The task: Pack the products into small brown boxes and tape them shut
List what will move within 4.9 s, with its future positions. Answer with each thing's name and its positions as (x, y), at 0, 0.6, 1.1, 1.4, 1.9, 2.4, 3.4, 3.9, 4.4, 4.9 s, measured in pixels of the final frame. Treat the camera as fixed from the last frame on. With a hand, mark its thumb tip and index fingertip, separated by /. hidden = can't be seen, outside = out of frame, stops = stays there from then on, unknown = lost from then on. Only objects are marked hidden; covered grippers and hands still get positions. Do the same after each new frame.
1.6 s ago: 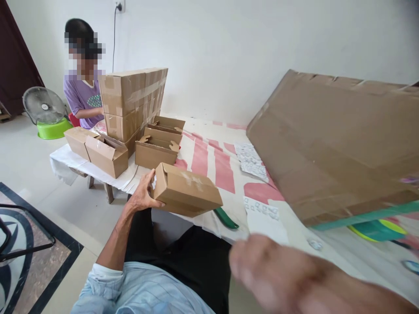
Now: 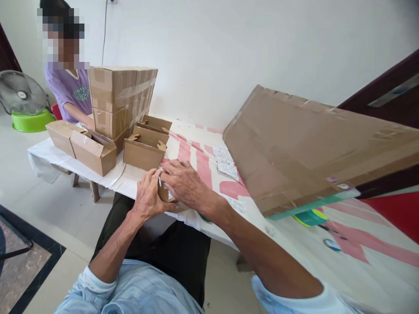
small brown cardboard box: (169, 189) (172, 180) (177, 179) (177, 179) (178, 180) (178, 180) (173, 184) (171, 188) (171, 189) (168, 185)
left hand: (177, 206)/(165, 171) (169, 194)/(159, 166) (167, 190)/(155, 163) (167, 190)/(155, 162) (168, 191)/(156, 163) (167, 191)/(157, 163) (170, 201)/(159, 168) (175, 206)/(164, 169) (177, 206)/(165, 171) (164, 204)/(158, 171)
right hand: (165, 181)/(161, 181) (201, 169)/(195, 174) (267, 201)/(267, 203) (243, 202)/(242, 202) (228, 199)/(226, 200) (226, 200)/(223, 198) (190, 170)/(183, 173) (169, 174)/(167, 178) (170, 177)/(168, 180) (175, 180)/(168, 182)

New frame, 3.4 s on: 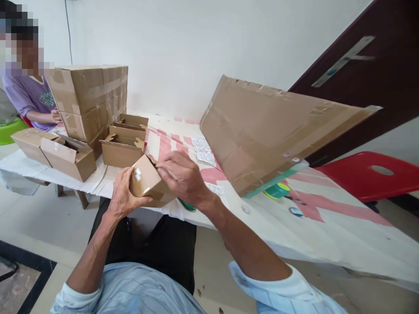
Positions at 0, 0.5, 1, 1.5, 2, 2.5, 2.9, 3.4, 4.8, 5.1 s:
small brown cardboard box: (151, 182) (149, 187) (149, 188) (145, 185) (145, 191) (148, 187) (147, 190) (149, 189) (150, 192) (150, 193)
green utility knife: (187, 206) (187, 206) (187, 206) (187, 206) (187, 206) (187, 206) (187, 206) (187, 206) (191, 175) (169, 176)
left hand: (150, 200)/(136, 169) (155, 204)/(140, 169) (156, 204)/(141, 171) (144, 203)/(135, 172) (130, 210)/(123, 174) (144, 210)/(135, 171) (148, 210)/(140, 170) (137, 209)/(134, 172) (130, 199)/(126, 179) (131, 202)/(127, 178)
right hand: (161, 167)/(156, 171) (145, 173)/(144, 177) (146, 177)/(145, 179) (148, 180)/(143, 182) (141, 195)/(137, 182) (155, 176)/(149, 170) (144, 184)/(141, 187) (153, 174)/(144, 171) (188, 180)/(188, 181) (167, 178)/(164, 178)

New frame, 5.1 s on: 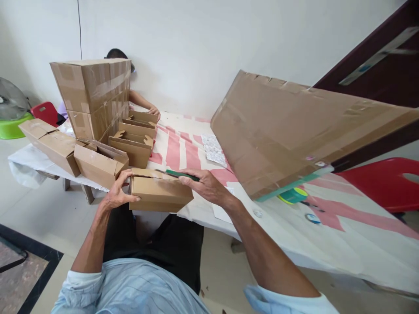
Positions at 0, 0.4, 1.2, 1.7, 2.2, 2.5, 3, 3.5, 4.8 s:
small brown cardboard box: (160, 191) (160, 191) (161, 191) (161, 187) (161, 187) (160, 186) (158, 188) (158, 187) (163, 182)
green utility knife: (181, 175) (171, 173) (207, 172) (198, 198) stops
pink pack of wipes: hidden hidden hidden hidden (156, 187) (156, 187) (156, 187) hidden (163, 135)
left hand: (139, 199)/(136, 175) (139, 201)/(136, 176) (139, 199)/(137, 170) (140, 198)/(137, 163) (142, 196)/(138, 165) (142, 196)/(138, 165) (141, 197)/(138, 165) (140, 198)/(138, 165) (158, 140)/(150, 126)
right hand: (179, 177)/(175, 177) (171, 176)/(165, 178) (204, 173)/(205, 176) (198, 181)/(191, 178) (175, 209)/(172, 212) (172, 197)/(169, 203) (166, 189)/(165, 188) unknown

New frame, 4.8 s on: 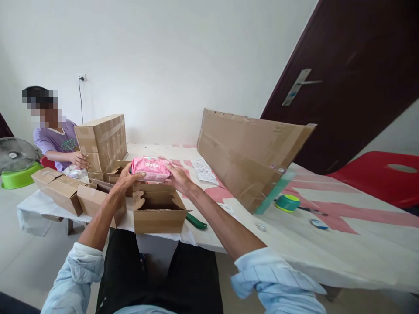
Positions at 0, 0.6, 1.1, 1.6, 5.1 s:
pink pack of wipes: (151, 169) (152, 151) (134, 147) (159, 160) (147, 155)
right hand: (163, 161)/(158, 166) (163, 150)/(161, 146) (163, 174)/(160, 166) (166, 163)/(164, 157) (196, 195)/(191, 193)

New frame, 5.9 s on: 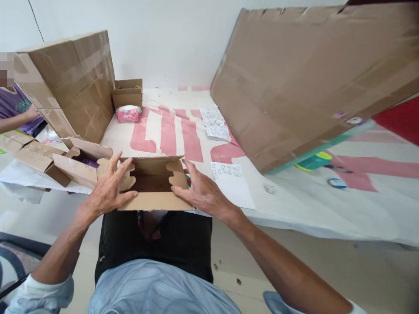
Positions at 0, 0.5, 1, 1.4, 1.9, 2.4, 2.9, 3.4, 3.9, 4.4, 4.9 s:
small brown cardboard box: (152, 183) (165, 154) (121, 113) stops
small brown box with purple item: (82, 163) (82, 163) (82, 163) (94, 171) (137, 175) (142, 179) (143, 186) (144, 187) (146, 188) (145, 189) (148, 192)
left hand: (136, 192)/(133, 159) (131, 188)/(132, 173) (87, 187)/(82, 176) (78, 180)/(66, 171) (115, 202)/(109, 179) (122, 210)/(114, 174) (122, 206)/(111, 164) (123, 203)/(115, 162) (125, 200)/(119, 164) stops
right hand: (172, 186)/(178, 159) (195, 152)/(197, 156) (145, 122)/(143, 124) (112, 188)/(119, 160) (156, 174)/(154, 159) unknown

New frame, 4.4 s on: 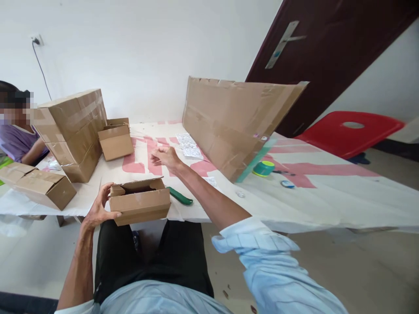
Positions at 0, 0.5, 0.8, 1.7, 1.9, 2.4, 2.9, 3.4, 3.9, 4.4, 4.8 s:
small brown box with purple item: (139, 201) (141, 202) (141, 203) (140, 202) (136, 197) (137, 192) (139, 191) (138, 192) (137, 191) (133, 189) (133, 189)
crumpled wad of clear tape: (240, 193) (240, 193) (240, 193) (240, 193) (240, 193) (240, 193) (240, 193) (245, 191) (250, 187) (234, 184) (175, 213)
left hand: (122, 214)/(115, 185) (123, 215)/(116, 183) (122, 216)/(117, 187) (122, 216)/(116, 187) (119, 207)/(113, 182) (121, 199)/(112, 178) (122, 198)/(112, 178) (122, 198)/(113, 177) (120, 197)/(111, 174) (117, 193)/(101, 170) (149, 206)/(153, 203)
right hand: (145, 152)/(151, 158) (132, 180)/(139, 183) (132, 179)/(138, 179) (156, 156)/(160, 161) (193, 151)/(195, 156) (245, 162)/(242, 164) (250, 177)/(245, 179) (242, 192)/(238, 193) (241, 187)/(246, 188) (237, 181)/(234, 182) (178, 211)/(180, 210)

